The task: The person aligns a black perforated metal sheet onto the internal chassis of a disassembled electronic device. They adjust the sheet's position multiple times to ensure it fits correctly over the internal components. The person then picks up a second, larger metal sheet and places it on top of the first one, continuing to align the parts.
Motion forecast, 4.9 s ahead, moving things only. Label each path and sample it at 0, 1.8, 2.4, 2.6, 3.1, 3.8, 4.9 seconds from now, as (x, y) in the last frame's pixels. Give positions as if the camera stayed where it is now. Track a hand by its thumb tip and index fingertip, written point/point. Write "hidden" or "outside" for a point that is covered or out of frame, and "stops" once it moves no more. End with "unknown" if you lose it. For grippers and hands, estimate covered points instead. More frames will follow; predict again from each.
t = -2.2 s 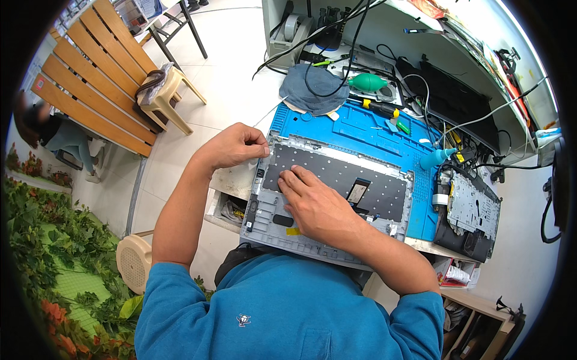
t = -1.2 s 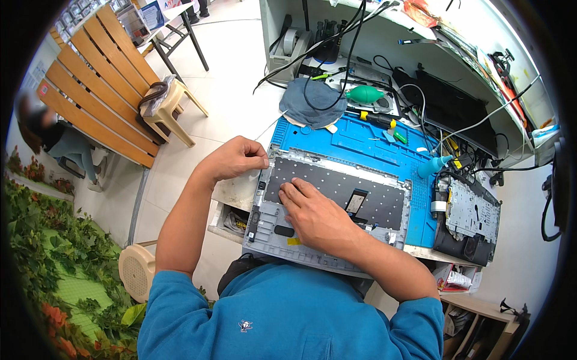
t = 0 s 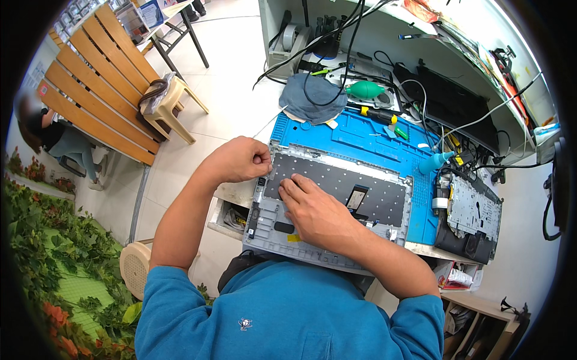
left hand: (267, 169)/(262, 167) (266, 177)/(258, 168) (264, 175)/(255, 163) (267, 169)/(261, 159) (268, 178)/(267, 171) (265, 185)/(267, 171) (276, 188)/(279, 177)
right hand: (291, 212)/(285, 187) (289, 213)/(283, 186) (290, 213)/(283, 186) (289, 213)/(283, 186) (290, 212)/(283, 186) (289, 213)/(284, 187) (305, 224)/(297, 193)

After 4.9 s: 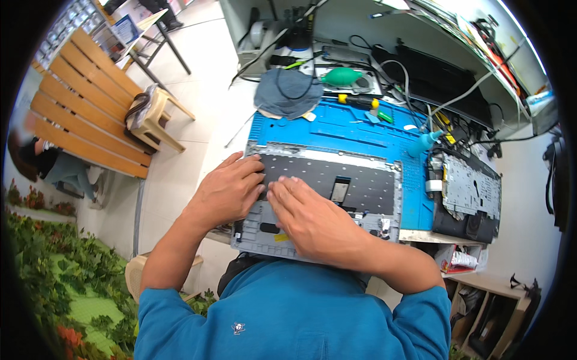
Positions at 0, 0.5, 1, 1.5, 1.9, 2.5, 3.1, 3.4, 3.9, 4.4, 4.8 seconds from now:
left hand: (258, 189)/(260, 177) (256, 190)/(254, 176) (252, 188)/(252, 175) (281, 180)/(288, 160) (369, 212)/(378, 188) (375, 192)/(377, 172) (244, 42)/(236, 57) (240, 46)/(237, 50) (228, 57)/(229, 60) (219, 54)/(211, 58) (308, 117)/(316, 114)
right hand: (290, 223)/(277, 192) (400, 202)/(400, 191) (387, 202)/(397, 190) (386, 203)/(398, 191) (387, 202)/(398, 190) (388, 204)/(390, 192) (389, 204)/(391, 191) (389, 203)/(390, 190) (386, 203)/(387, 191) (384, 202)/(385, 191) (389, 204)/(390, 191)

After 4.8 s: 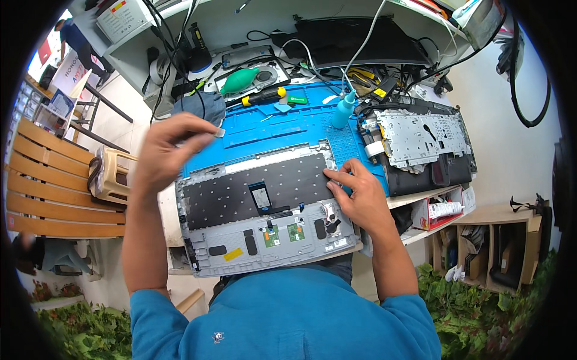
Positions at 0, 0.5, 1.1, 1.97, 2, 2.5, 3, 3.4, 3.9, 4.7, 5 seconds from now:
small piece of clear tape: (220, 132) (251, 159) (257, 161) (260, 165) stops
left hand: (205, 139)/(212, 133) (246, 164)/(265, 130) (249, 163)/(273, 131) (254, 167)/(271, 139) (254, 167)/(271, 139) (256, 169)/(265, 140) (247, 168)/(255, 160) (242, 176)/(261, 166) (237, 178)/(259, 168) (229, 174)/(250, 167) (228, 176)/(251, 169)

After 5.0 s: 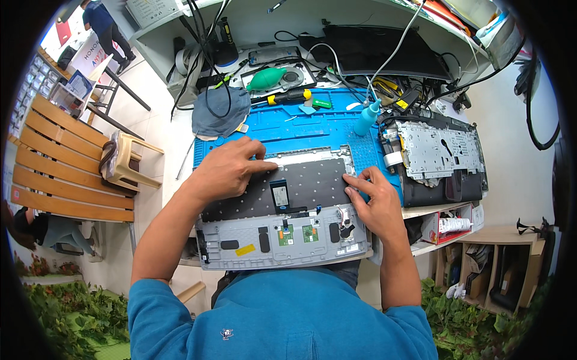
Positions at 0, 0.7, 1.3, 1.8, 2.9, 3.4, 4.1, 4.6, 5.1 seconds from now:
left hand: (248, 172)/(272, 167) (179, 70)/(172, 81) (175, 81)/(177, 83) (175, 88)/(178, 90) (223, 222)/(226, 216) (223, 223)/(225, 217) (224, 218)/(249, 171) stops

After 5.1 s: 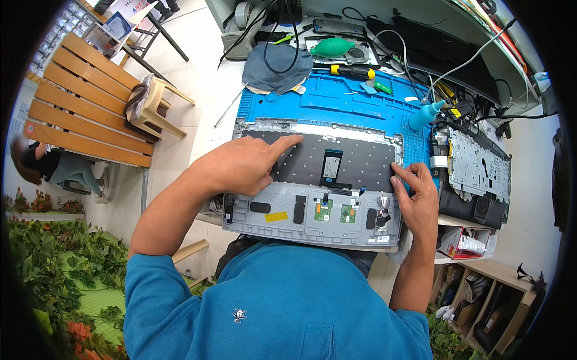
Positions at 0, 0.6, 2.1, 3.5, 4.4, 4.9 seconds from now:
small piece of clear tape: hidden hidden hidden hidden (367, 163) (362, 178)
left hand: (262, 177)/(296, 134) (263, 170)/(268, 140) (260, 183)/(254, 171) (227, 42)/(228, 45) (360, 166)/(364, 156) (360, 177)/(389, 161)
right hand: (395, 180)/(396, 165) (396, 180)/(396, 164) (395, 181)/(396, 165) (394, 180)/(395, 165) (390, 180)/(391, 166) (379, 187)/(390, 169)

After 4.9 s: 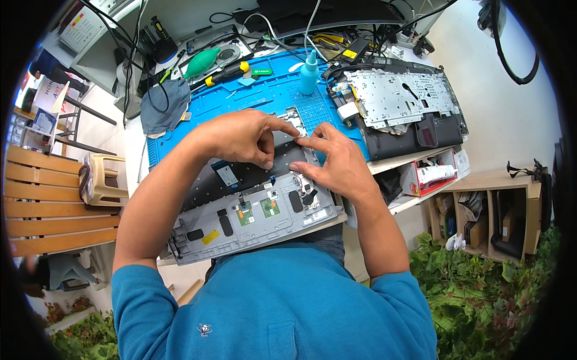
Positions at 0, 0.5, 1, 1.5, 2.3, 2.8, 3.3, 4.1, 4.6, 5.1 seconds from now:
small piece of clear tape: (273, 166) (283, 165) (286, 167) (287, 170) (288, 171) (289, 172) (291, 173) (287, 172) stops
left hand: (269, 167)/(295, 137) (276, 165)/(300, 130) (277, 169)/(299, 133) (276, 169)/(304, 115) (281, 168)/(307, 117) (283, 173)/(307, 122) (284, 171)/(305, 113) (276, 171)/(299, 110) (279, 166)/(301, 109) (247, 180)/(277, 171)
right hand: (297, 166)/(301, 144) (304, 159)/(300, 143) (305, 158)/(301, 143) (306, 158)/(300, 144) (297, 172)/(300, 143) (298, 171)/(301, 144) (300, 171)/(299, 144) (295, 168)/(300, 143) (309, 160)/(304, 140) (317, 183)/(293, 171)

